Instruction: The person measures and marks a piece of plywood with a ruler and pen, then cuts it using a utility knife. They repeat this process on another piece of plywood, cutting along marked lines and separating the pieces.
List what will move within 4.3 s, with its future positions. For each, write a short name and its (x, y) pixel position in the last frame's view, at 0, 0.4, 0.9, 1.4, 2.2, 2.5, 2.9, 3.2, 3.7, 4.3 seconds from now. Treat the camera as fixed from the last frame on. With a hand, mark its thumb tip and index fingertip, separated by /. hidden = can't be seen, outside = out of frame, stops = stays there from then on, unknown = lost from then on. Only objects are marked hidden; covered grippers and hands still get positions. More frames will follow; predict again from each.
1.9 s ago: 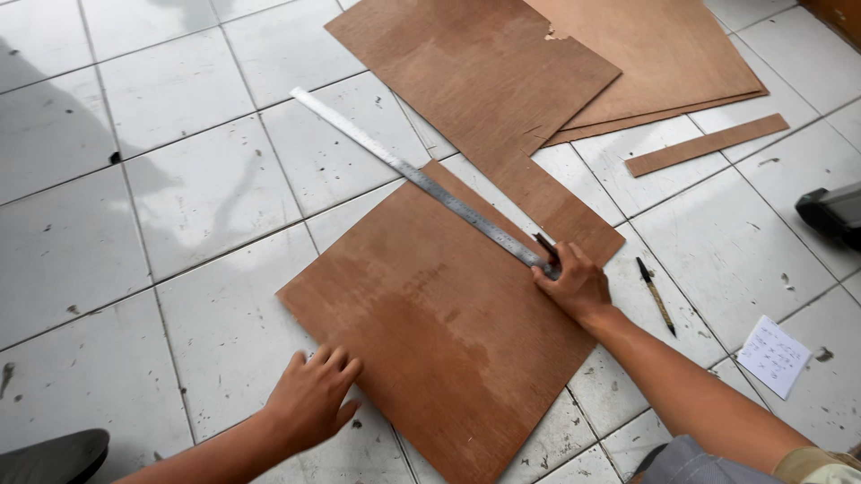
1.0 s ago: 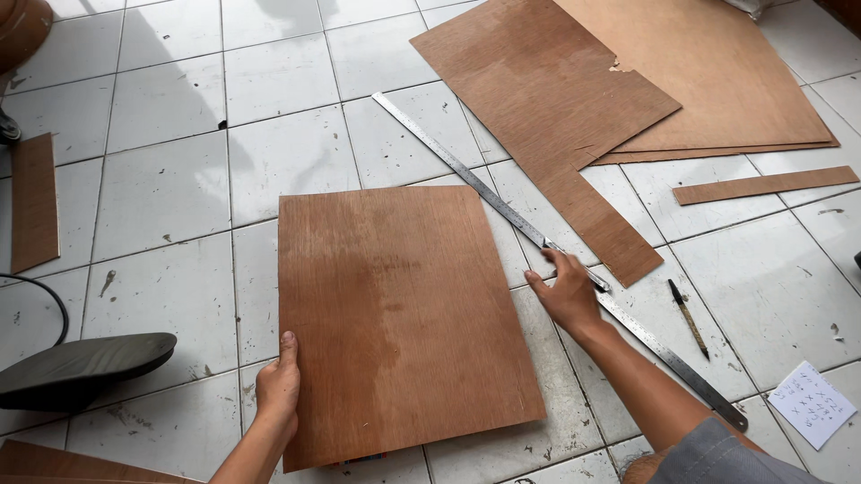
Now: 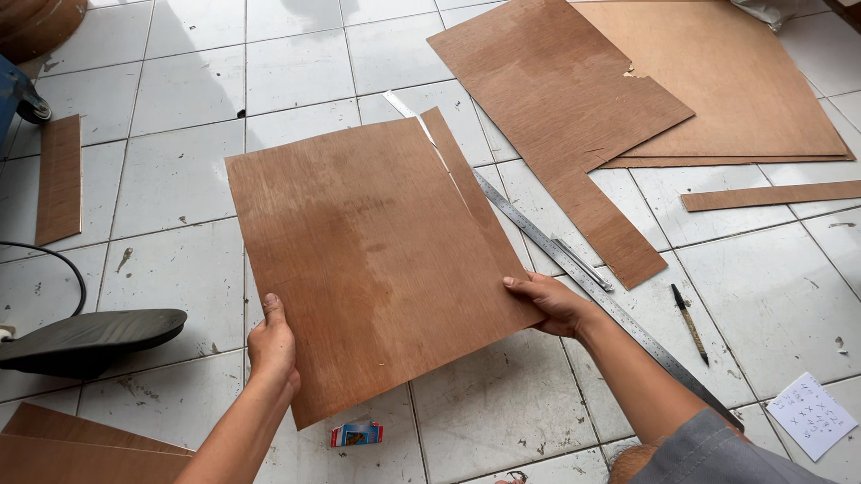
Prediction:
rectangular plywood panel: (373, 262) (372, 259) (358, 294) (367, 285) (378, 282) stops
narrow plywood strip: (484, 215) (510, 232) (478, 256) (514, 350) stops
metal utility knife: (581, 265) (581, 265) (581, 265) (581, 265) (581, 265) (577, 253) (534, 261) (486, 259) (475, 253) (477, 261)
left hand: (276, 289)/(297, 307) (277, 296)/(295, 314) (259, 320)/(267, 354) (279, 314)/(294, 344) (387, 252)/(383, 220) (470, 298)/(456, 253) (480, 325)/(465, 267) (480, 333)/(460, 274) stops
right hand: (504, 280)/(497, 280) (527, 266)/(512, 284) (502, 306)/(501, 301) (516, 323)/(511, 314) (608, 272)/(607, 257) (582, 266)/(584, 258) (533, 267)/(525, 257) (490, 268)/(486, 265) (482, 260)/(486, 266) (487, 271)/(492, 283)

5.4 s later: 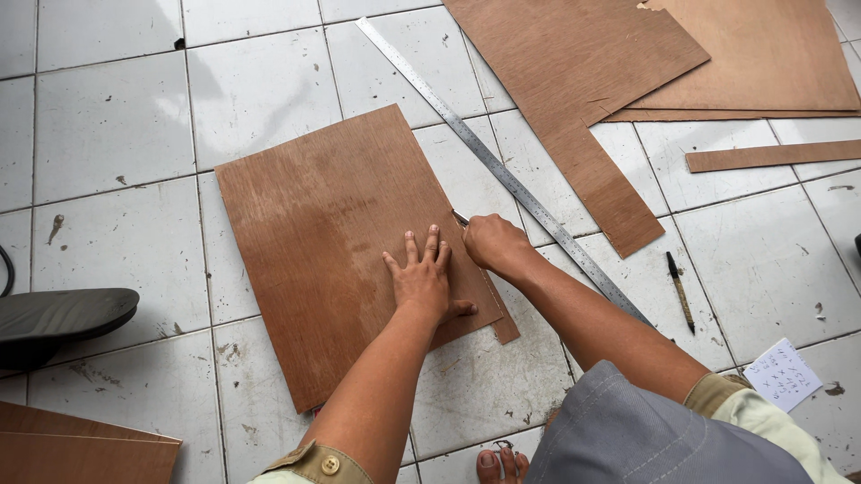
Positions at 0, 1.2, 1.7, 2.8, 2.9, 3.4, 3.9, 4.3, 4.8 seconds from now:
rectangular plywood panel: (355, 251) (355, 251) (355, 251) (355, 251) (355, 251) (324, 293) outside outside outside
metal utility knife: (463, 222) (494, 282) (508, 312) (557, 276) (536, 281) (549, 293) stops
left hand: (475, 313)/(446, 249) (476, 313)/(448, 252) (478, 318)/(449, 255) (313, 310)/(291, 274) (281, 308)/(243, 290) (253, 368)/(246, 366) outside outside outside
right hand: (468, 230)/(480, 239) (503, 290)/(511, 301) (515, 319)/(523, 332) (489, 461)/(489, 439) (541, 282)/(537, 258) (456, 247)/(455, 268) (55, 426)/(50, 411) (101, 461)/(122, 437) (132, 446)/(157, 428)

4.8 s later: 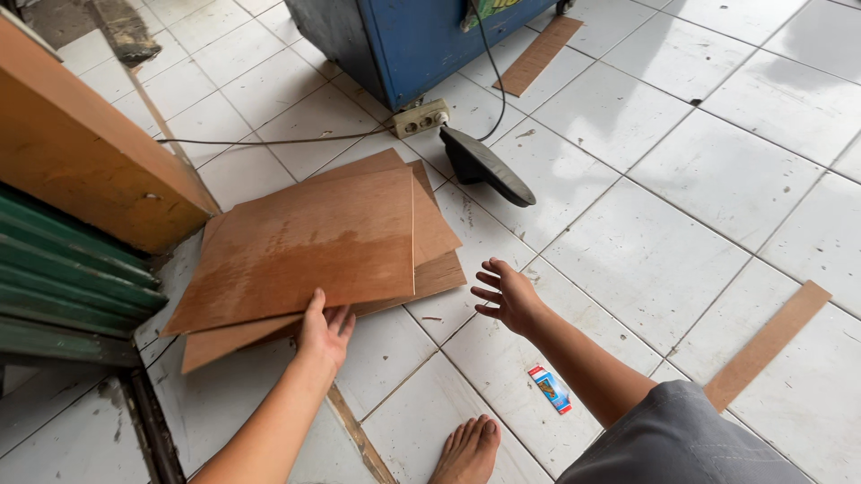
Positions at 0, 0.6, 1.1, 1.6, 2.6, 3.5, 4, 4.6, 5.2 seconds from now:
rectangular plywood panel: (303, 249) (408, 268) hidden hidden hidden hidden hidden hidden hidden
left hand: (320, 283)/(323, 297) (665, 286)/(644, 285) outside (787, 346)/(813, 340) (728, 288)/(733, 278) (722, 278)/(727, 267) (723, 275)/(727, 264) (724, 274)/(727, 263) (718, 260)/(724, 264)
right hand: (491, 260)/(486, 266) (764, 374)/(760, 371) outside outside stops

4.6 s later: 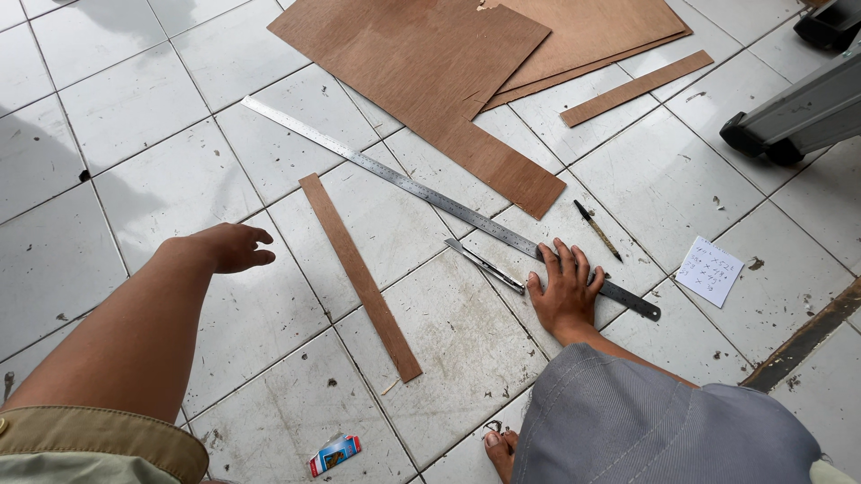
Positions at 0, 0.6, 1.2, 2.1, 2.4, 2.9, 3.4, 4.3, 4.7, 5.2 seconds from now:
left hand: (266, 259)/(263, 242) (252, 256)/(263, 245) (197, 224)/(217, 225) (211, 210)/(206, 241) (186, 215)/(202, 226) (214, 207)/(239, 176) (235, 217)/(259, 205) (196, 218)/(213, 227) (231, 227)/(224, 243) (223, 234)/(217, 250)

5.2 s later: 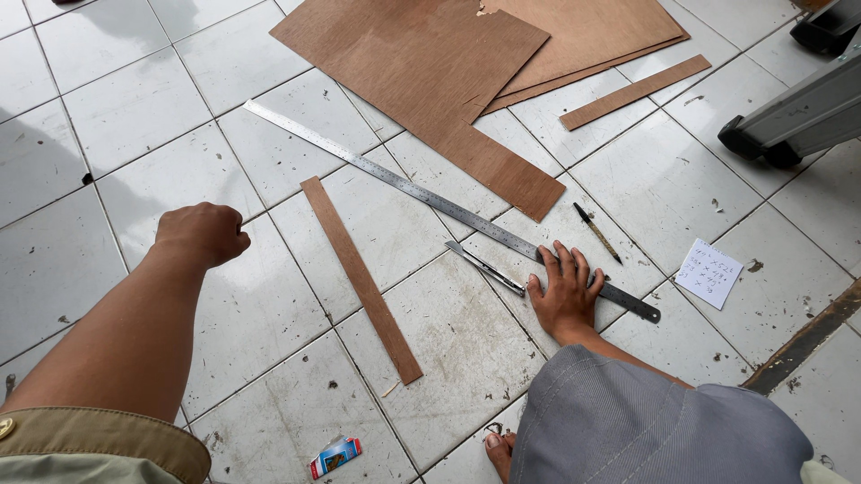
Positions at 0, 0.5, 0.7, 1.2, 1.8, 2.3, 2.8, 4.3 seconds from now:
long steel ruler: (445, 207) (445, 207) (445, 207) (445, 207) (445, 207) (445, 207) (445, 207) (472, 121)
L-shaped notched plywood sheet: (412, 55) (412, 55) (412, 55) (412, 55) (412, 55) (412, 55) (412, 44) (287, 253)
left hand: (228, 237)/(222, 252) (219, 236)/(228, 250) (262, 221)/(258, 228) (518, 196)/(499, 165) (509, 185)/(496, 147) (498, 189)/(476, 148) (317, 201)/(314, 190) (313, 328)/(321, 327)

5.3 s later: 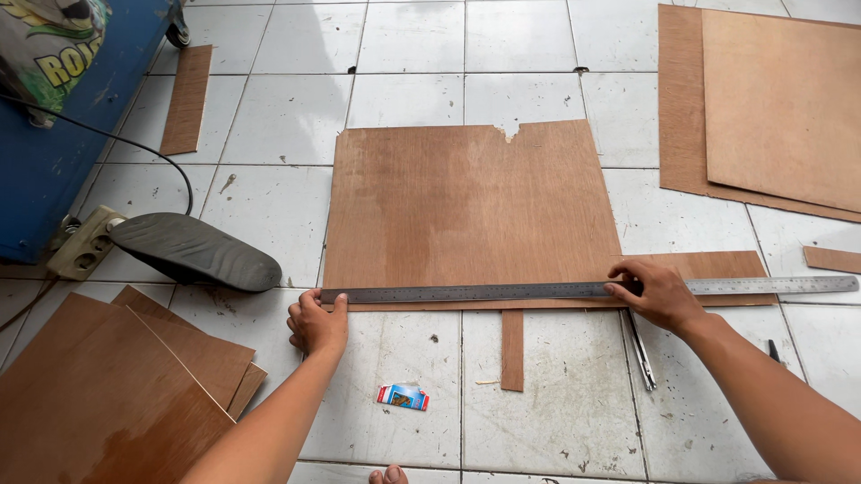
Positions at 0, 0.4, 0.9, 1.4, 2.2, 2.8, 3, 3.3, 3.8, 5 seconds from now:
long steel ruler: (585, 290) (580, 289) (576, 285) (585, 280) (585, 280) (585, 280) (585, 280) (585, 280) (585, 280) (591, 237)
pen with black cap: (774, 354) (774, 354) (774, 354) (774, 354) (594, 255) (552, 247) (550, 248) (551, 247) (574, 241) (567, 228)
L-shaped notched plywood sheet: (474, 218) (474, 218) (474, 218) (474, 218) (474, 218) (474, 218) (474, 218) (474, 218) (474, 218) (477, 290)
left hand: (341, 296)/(321, 295) (354, 291)/(323, 293) (361, 286)/(323, 291) (363, 283)/(322, 290) (373, 286)/(324, 291) (373, 287)/(322, 290) (373, 287)/(323, 291) (374, 286)/(323, 290) (369, 288)/(322, 287) (469, 350)/(464, 315)
right hand: (606, 285)/(611, 277) (627, 319)/(653, 324) (627, 332)/(641, 324) (657, 356)/(674, 353) (580, 236)/(555, 253) (521, 262)/(525, 272) (520, 264)/(524, 273) (519, 265)/(523, 272) (542, 249)/(534, 251) (561, 246)/(558, 232)

